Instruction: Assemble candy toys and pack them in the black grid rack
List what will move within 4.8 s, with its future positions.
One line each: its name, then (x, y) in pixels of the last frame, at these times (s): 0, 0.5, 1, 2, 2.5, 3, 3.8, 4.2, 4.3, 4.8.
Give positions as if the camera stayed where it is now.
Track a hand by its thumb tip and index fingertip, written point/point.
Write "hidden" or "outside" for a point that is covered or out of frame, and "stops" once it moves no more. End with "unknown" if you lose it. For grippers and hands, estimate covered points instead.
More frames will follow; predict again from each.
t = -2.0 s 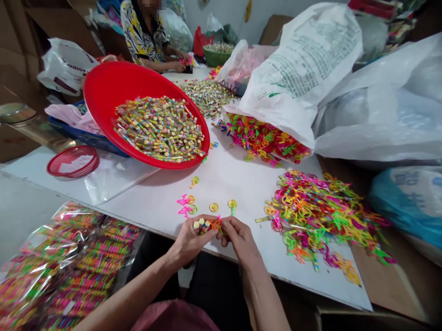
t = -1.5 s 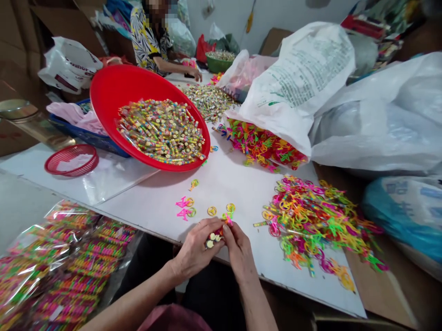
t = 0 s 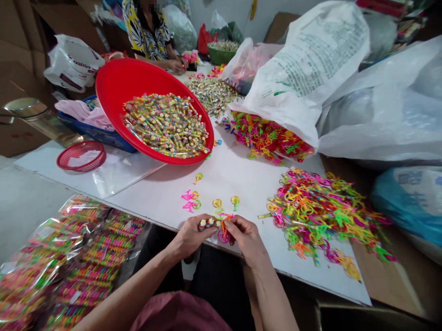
bunch of striped candy tubes: (209, 223) (210, 232) (167, 206) (200, 218) (198, 221) (202, 226) (202, 234) (204, 226) (204, 229) (205, 233)
pink toy bicycle frame: (191, 205) (191, 205) (191, 205) (215, 219) (214, 225) (218, 229) (217, 238) (218, 226) (219, 230) (216, 234)
left hand: (216, 228)/(217, 227) (215, 233)/(219, 232) (180, 206)/(180, 200) (208, 217)/(211, 213) (209, 223)/(211, 221) (212, 230)/(214, 226) (213, 236)/(216, 233) (213, 229)/(216, 226) (212, 230)/(217, 227) (211, 234)/(216, 230)
right hand: (226, 221)/(227, 231) (217, 225)/(223, 237) (251, 203)/(250, 198) (215, 218)/(212, 218) (215, 225)/(212, 224) (218, 224)/(217, 229) (219, 228)/(220, 238) (220, 220)/(219, 227) (220, 222)/(219, 229) (217, 224)/(216, 231)

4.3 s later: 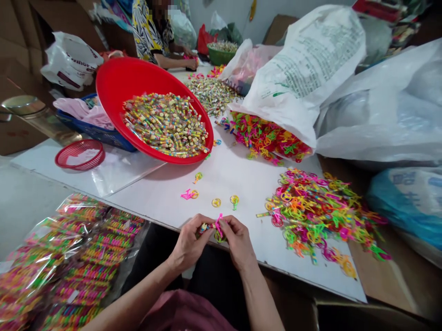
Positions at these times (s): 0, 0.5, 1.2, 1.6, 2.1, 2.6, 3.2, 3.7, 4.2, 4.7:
bunch of striped candy tubes: (204, 227) (204, 232) (203, 231) (203, 234) (201, 232) (204, 226) (198, 211) (196, 212) (194, 218) (195, 220)
pink toy bicycle frame: (219, 228) (216, 232) (217, 233) (216, 226) (216, 235) (215, 227) (208, 212) (207, 220) (205, 224) (206, 226)
yellow wheel with green fork: (234, 200) (234, 200) (234, 200) (234, 200) (234, 200) (234, 200) (234, 200) (234, 208) (213, 218) (216, 221)
left hand: (212, 228)/(216, 225) (210, 232)/(216, 229) (211, 232)/(216, 229) (207, 233)/(212, 231) (209, 233)/(213, 229) (210, 226)/(214, 223) (207, 210)/(210, 205) (208, 212)/(209, 211) (209, 218)/(212, 215) (211, 222)/(212, 219)
right hand: (220, 220)/(219, 227) (217, 222)/(216, 229) (218, 224)/(217, 230) (211, 221)/(211, 228) (215, 226)/(216, 232) (216, 219)/(213, 226) (211, 222)/(206, 213) (237, 211)/(231, 206) (214, 219)/(214, 215) (217, 224)/(215, 219)

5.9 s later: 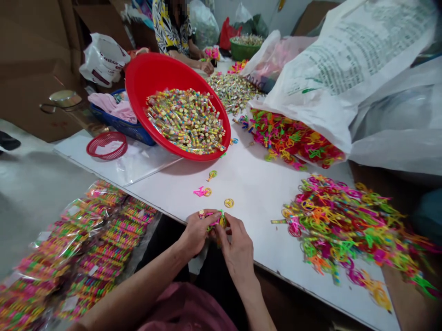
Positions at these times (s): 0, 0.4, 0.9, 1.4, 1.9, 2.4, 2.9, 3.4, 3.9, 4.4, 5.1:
bunch of striped candy tubes: (202, 215) (210, 218) (210, 221) (208, 229) (206, 222) (205, 214) (196, 205) (184, 194) (190, 193) (201, 197) (211, 212)
pink toy bicycle frame: (213, 223) (222, 227) (220, 231) (217, 232) (220, 220) (262, 218) hidden hidden hidden hidden hidden
pink toy bicycle frame: (202, 192) (202, 192) (202, 192) (202, 192) (202, 192) (202, 192) (202, 192) (202, 192) (202, 195) (207, 205) (218, 219)
yellow wheel with green fork: (222, 220) (230, 221) (228, 224) (227, 237) (228, 214) (253, 209) hidden hidden hidden hidden hidden
lime wheel with orange fork: (212, 175) (212, 175) (212, 175) (212, 175) (212, 175) (212, 175) (212, 175) (212, 175) (212, 175) (236, 183) (224, 211)
left hand: (222, 214)/(221, 215) (228, 219)/(228, 219) (228, 222)/(228, 223) (226, 232)/(227, 234) (222, 217)/(225, 213) (225, 217)/(226, 214) (207, 206)/(208, 199) (191, 196)/(189, 187) (197, 199)/(198, 190) (211, 200)/(207, 204) (222, 215)/(222, 213)
right hand: (223, 225)/(223, 214) (234, 227)/(230, 218) (231, 228)/(226, 222) (228, 231)/(222, 236) (221, 231)/(226, 218) (254, 220)/(249, 214) (308, 188)/(313, 177) (226, 185)/(221, 180) (205, 199)/(203, 200) (237, 186)/(232, 181) (225, 216)/(221, 209)

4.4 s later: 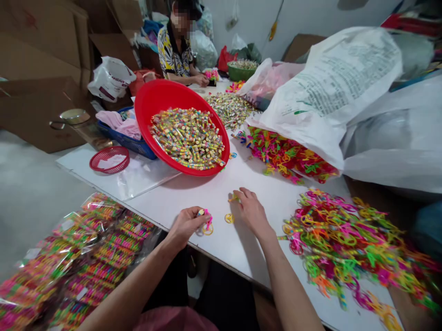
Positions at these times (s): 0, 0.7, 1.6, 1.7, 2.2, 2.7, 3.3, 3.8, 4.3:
bunch of striped candy tubes: (200, 213) (211, 229) (211, 231) (212, 235) (206, 226) (212, 235) (216, 242) (217, 246) (214, 238)
pink toy bicycle frame: (207, 222) (218, 236) (216, 246) (217, 249) (210, 241) (215, 250) (219, 258) (220, 260) (221, 253)
lime wheel with orange fork: (235, 198) (223, 228) (227, 236) (227, 247) (236, 242) (238, 241) (229, 247) (231, 250) (233, 249)
left hand: (211, 216)/(207, 220) (221, 232)/(222, 230) (224, 239)/(226, 235) (224, 242)/(226, 239) (217, 235)/(216, 236) (223, 241)/(222, 241) (228, 250)/(228, 248) (228, 252)/(228, 253) (227, 246)/(226, 246)
right hand: (236, 201)/(231, 196) (225, 234)/(221, 225) (228, 238)/(224, 235) (227, 238)/(225, 241) (243, 234)/(244, 242) (240, 246)/(237, 240) (231, 251)/(229, 248) (233, 253)/(230, 251) (239, 241)/(234, 242)

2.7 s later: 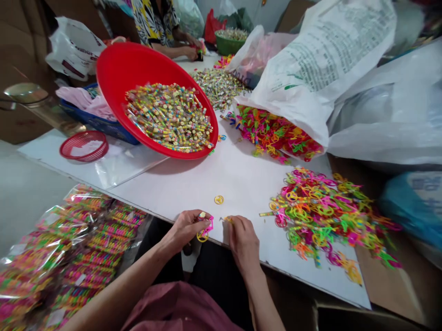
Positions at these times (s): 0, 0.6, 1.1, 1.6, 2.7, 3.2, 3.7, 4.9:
bunch of striped candy tubes: (202, 216) (206, 222) (206, 226) (204, 219) (219, 220) (212, 233) (203, 237) hidden
pink toy bicycle frame: (205, 230) (209, 236) (210, 238) (211, 232) (227, 225) (224, 242) (220, 244) hidden
lime wheel with orange fork: (227, 220) (219, 226) (220, 229) (223, 227) (224, 214) (222, 229) (217, 231) hidden
left hand: (212, 221)/(213, 221) (217, 228)/(218, 227) (217, 230)/(218, 231) (216, 225)/(216, 225) (219, 222)/(223, 220) (218, 239)/(219, 236) (217, 233)/(216, 238) (217, 183)/(222, 173)
right hand: (229, 224)/(226, 218) (220, 229)/(218, 227) (222, 230)/(220, 229) (228, 220)/(224, 221) (229, 226)/(225, 225) (225, 236)/(227, 244) (220, 231)/(224, 244) (248, 145)/(248, 135)

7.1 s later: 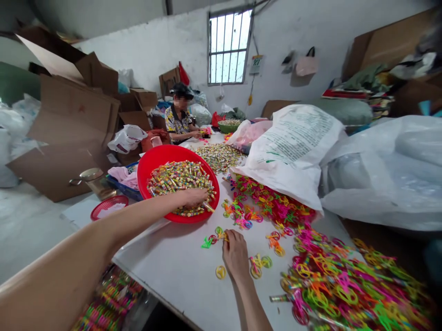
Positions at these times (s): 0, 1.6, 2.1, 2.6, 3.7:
blue wheel with orange fork: hidden hidden (211, 270) (219, 286) (239, 302)
handful of striped candy tubes: (206, 200) hidden (198, 262) (182, 257) (212, 276)
right hand: (228, 240)/(225, 232) (225, 236)/(226, 230) (215, 267)/(215, 262) (224, 283)/(226, 280) (242, 289)/(242, 292)

